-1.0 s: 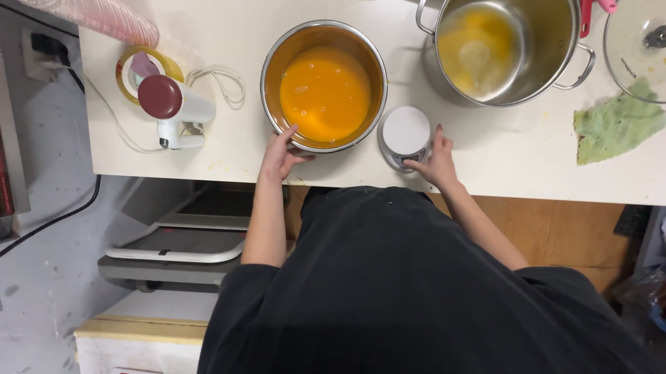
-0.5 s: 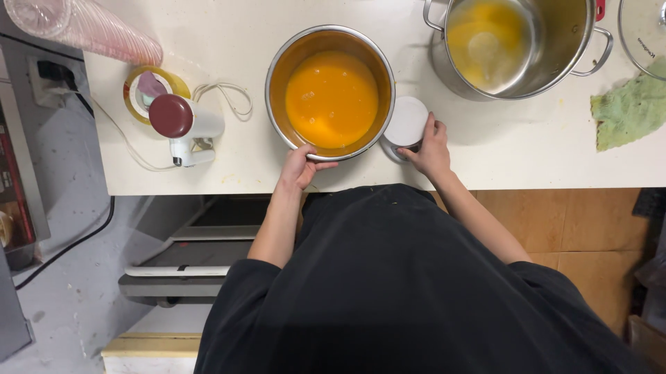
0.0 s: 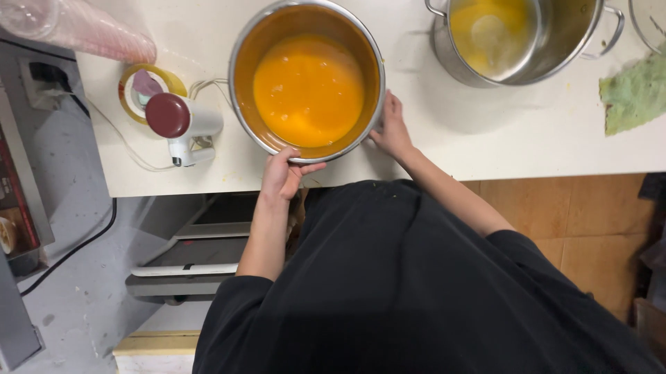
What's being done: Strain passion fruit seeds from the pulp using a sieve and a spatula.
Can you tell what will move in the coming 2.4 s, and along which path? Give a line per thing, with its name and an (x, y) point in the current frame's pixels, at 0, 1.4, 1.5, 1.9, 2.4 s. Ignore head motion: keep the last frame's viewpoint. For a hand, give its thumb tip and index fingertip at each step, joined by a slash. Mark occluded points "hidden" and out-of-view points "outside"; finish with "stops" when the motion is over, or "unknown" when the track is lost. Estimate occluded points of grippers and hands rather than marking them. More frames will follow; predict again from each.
steel bowl of orange juice: (307, 81) (342, 53) (343, 52) (341, 55) (339, 60)
left hand: (295, 150)/(304, 139) (330, 114)/(338, 107) (330, 112)/(340, 107) (324, 100)/(327, 102) (314, 132)/(291, 124)
right hand: (366, 129)/(390, 87) (369, 149)/(368, 121) (362, 149)/(360, 122) (355, 151)/(353, 121) (345, 152)/(348, 121)

